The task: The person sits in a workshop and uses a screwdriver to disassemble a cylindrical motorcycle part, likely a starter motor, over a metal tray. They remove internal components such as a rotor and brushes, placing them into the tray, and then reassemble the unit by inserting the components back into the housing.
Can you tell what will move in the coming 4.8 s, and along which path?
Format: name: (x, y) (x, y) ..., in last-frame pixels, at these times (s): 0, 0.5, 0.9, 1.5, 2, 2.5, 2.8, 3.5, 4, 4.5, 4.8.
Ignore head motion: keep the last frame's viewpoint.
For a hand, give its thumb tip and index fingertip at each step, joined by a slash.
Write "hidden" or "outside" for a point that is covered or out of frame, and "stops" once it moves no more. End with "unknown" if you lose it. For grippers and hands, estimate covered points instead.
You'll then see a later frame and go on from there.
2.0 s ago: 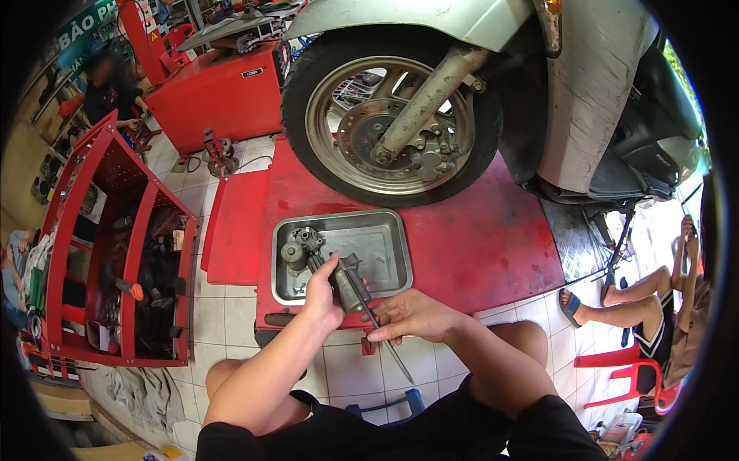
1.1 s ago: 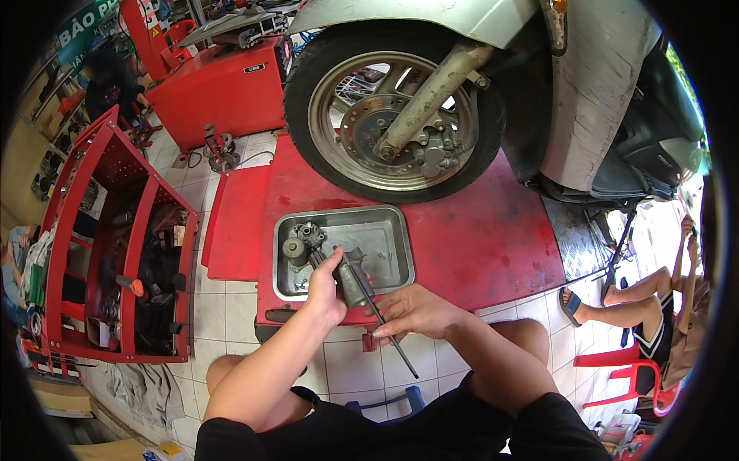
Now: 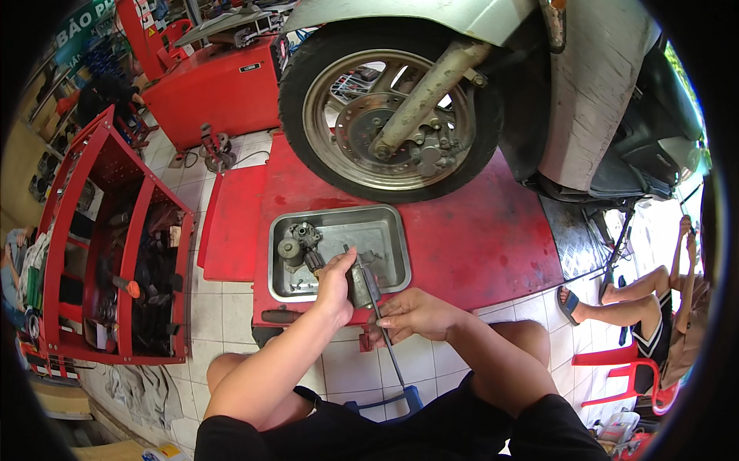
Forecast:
cylindrical metal starter motor: (360, 284) (357, 282) (360, 284) (362, 283) (368, 278) (375, 285) stops
long black screwdriver shaft: (382, 327) (378, 326) (388, 327) (408, 308) (410, 296) (410, 282) (410, 281) (413, 292) stops
left hand: (349, 248)/(359, 257) (346, 248)/(358, 259) (351, 248)/(360, 257) (355, 247)/(358, 259) (357, 245)/(361, 255) (371, 254)/(373, 260) stops
right hand: (377, 322)/(373, 326) (373, 319)/(365, 320) (374, 320)/(373, 323) (382, 311)/(381, 310) (390, 296)/(395, 299) (383, 277)/(394, 280) (383, 280)/(390, 279) (383, 282)/(385, 283) stops

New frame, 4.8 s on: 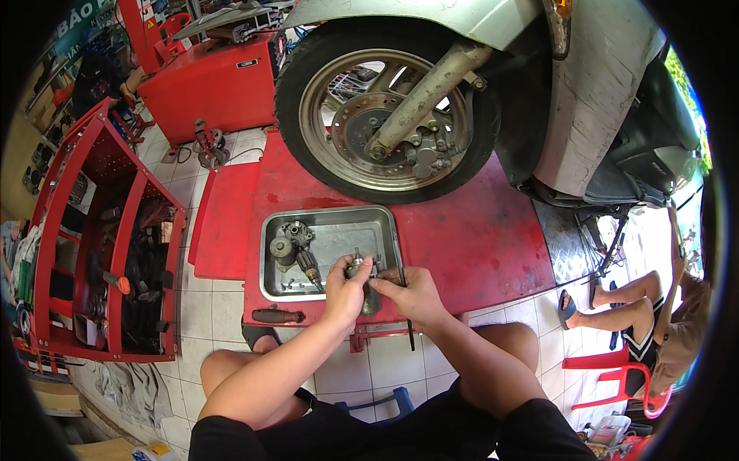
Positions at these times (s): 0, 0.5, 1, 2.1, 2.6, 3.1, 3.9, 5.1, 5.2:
cylindrical metal starter motor: (367, 288) (366, 288) (366, 288) (352, 289) (321, 268) (332, 279) (309, 260) (316, 267) (317, 268)
long black screwdriver shaft: (405, 294) (404, 294) (403, 296) hidden hidden (407, 274) (389, 266) (385, 287) (383, 282)
left hand: (365, 258)/(359, 258) (366, 258)/(358, 258) (365, 258)/(360, 259) (344, 252)/(347, 253) (305, 232)/(323, 231) (313, 245)/(324, 247) (289, 229)/(304, 231) (294, 234)/(318, 229) (298, 236)/(320, 228)
right hand: (373, 284)/(377, 283) (373, 285)/(377, 284) (373, 287)/(376, 287) (362, 279)/(367, 275) (376, 269)/(382, 265) (387, 277)/(396, 275) (374, 265)/(383, 271) (382, 303)/(370, 289) (385, 299)/(374, 283)

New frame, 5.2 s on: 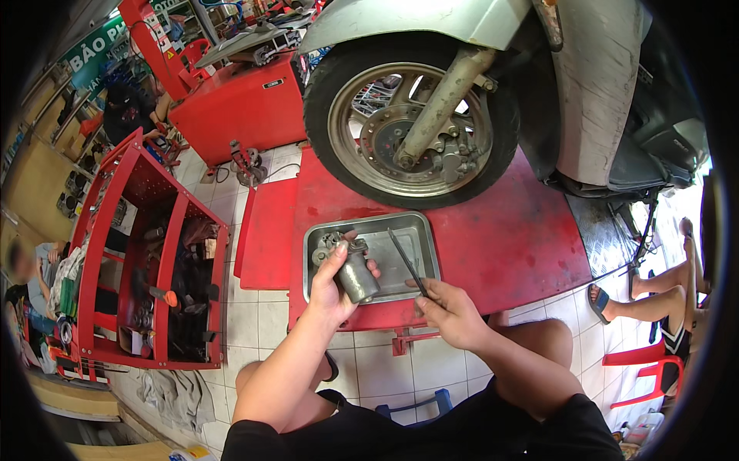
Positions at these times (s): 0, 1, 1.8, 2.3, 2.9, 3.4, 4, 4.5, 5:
cylindrical metal starter motor: (356, 273) (367, 289) (344, 279) (358, 284) (349, 289) (346, 284) (349, 279) (349, 286) (369, 297)
long black screwdriver shaft: (419, 284) (429, 271) (412, 265) (424, 258) (440, 267) (423, 260) (443, 265) (433, 261) (455, 278)
left hand: (337, 245)/(358, 236) (344, 263)/(364, 266) (321, 247)/(350, 244) (340, 252)/(364, 254) (334, 254)/(358, 268) (330, 250)/(355, 265) (329, 253)/(353, 250) (333, 255)/(352, 255) (358, 260)/(379, 273)
right hand: (421, 300)/(410, 285) (434, 285)/(429, 256) (413, 274)/(413, 256) (433, 261)/(413, 254) (446, 248)/(420, 264) (422, 256)/(406, 262) (445, 239)/(426, 265) (416, 256)/(414, 261) (478, 258)/(453, 278)

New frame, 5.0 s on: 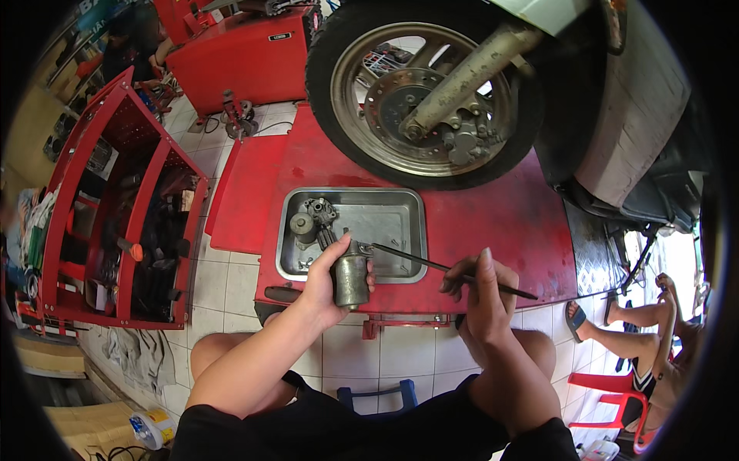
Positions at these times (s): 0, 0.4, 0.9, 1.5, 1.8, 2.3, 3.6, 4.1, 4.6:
cylindrical metal starter motor: (351, 275) (334, 266) (318, 258) (319, 246) (322, 247) (327, 248) (311, 269) (326, 268) (337, 263)
long black screwdriver shaft: (454, 272) (456, 262) (452, 241) (459, 238) (469, 222) (463, 231) (401, 270) (410, 269) (423, 260)
left hand: (345, 233)/(366, 251) (321, 227)/(343, 239) (301, 221)/(329, 231) (301, 206)/(329, 213) (306, 206)/(331, 216) (310, 209)/(336, 216) (299, 230)/(324, 236) (323, 235)/(336, 242) (344, 231)/(343, 242)
right hand: (484, 254)/(451, 271) (460, 270)/(443, 241) (458, 245)/(468, 224) (453, 245)/(462, 234) (469, 229)/(464, 223) (493, 253)/(464, 221) (409, 274)/(408, 270) (417, 277)/(416, 269) (433, 274)/(428, 264)

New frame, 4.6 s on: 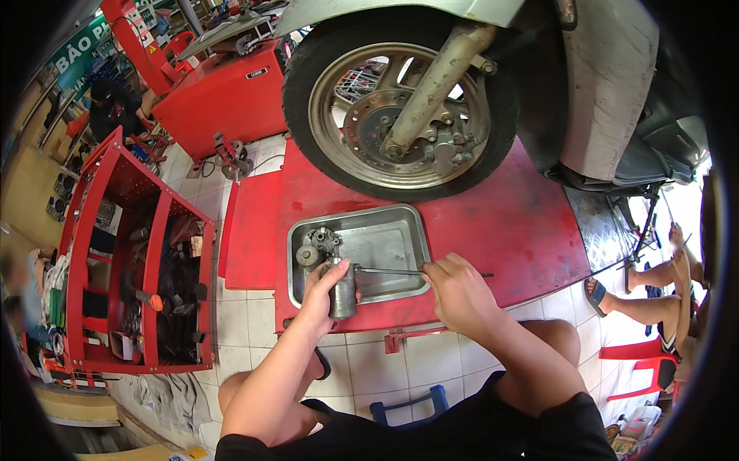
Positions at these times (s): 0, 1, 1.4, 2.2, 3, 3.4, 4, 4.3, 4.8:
cylindrical metal starter motor: (343, 289) (380, 272) (381, 272) hidden (365, 273) (351, 283) stops
long black screwdriver shaft: (424, 273) (457, 249) (459, 248) (461, 250) (457, 251) (433, 266) (437, 266) (464, 254) (434, 256)
left hand: (344, 259)/(347, 268) (383, 240)/(388, 255) (386, 240)/(391, 255) unknown
right hand: (436, 284)/(429, 276) (451, 256)/(458, 249) (450, 257)/(456, 248) (450, 258)/(460, 250) (451, 261)/(449, 257) (424, 280)/(423, 278) (428, 279)/(425, 276) (451, 267)/(448, 259) (434, 261)/(433, 253)

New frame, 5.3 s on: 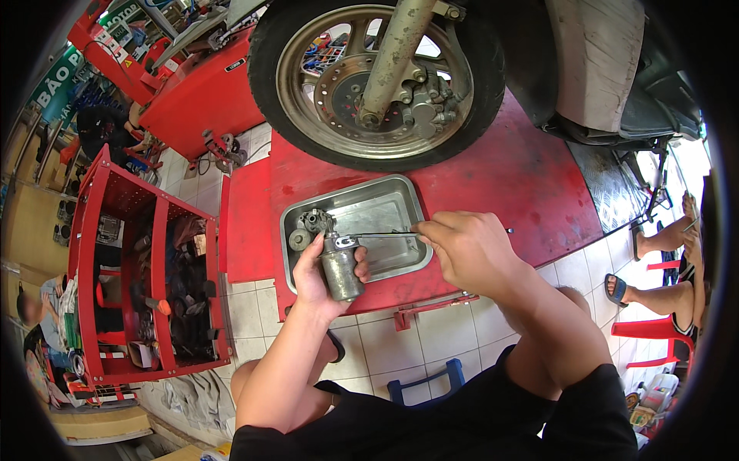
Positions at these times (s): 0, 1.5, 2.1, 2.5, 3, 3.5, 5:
cylindrical metal starter motor: (341, 269) (362, 270) (371, 264) (376, 263) (377, 261) (369, 262) (386, 275)
long black screwdriver shaft: (427, 233) (451, 235) (457, 226) (463, 227) (465, 230) (465, 228) (394, 249)
left hand: (311, 232)/(352, 239) (358, 234)/(375, 248) (368, 226)/(384, 241) (373, 225)/(388, 240) (375, 225)/(389, 239) (366, 224)/(379, 240) (399, 295)/(366, 234)
right hand: (438, 245)/(422, 232) (456, 251)/(453, 241) (459, 238)/(456, 229) (468, 243)/(462, 231) (470, 239)/(463, 225) (466, 239)/(461, 232) (385, 302)/(397, 263)

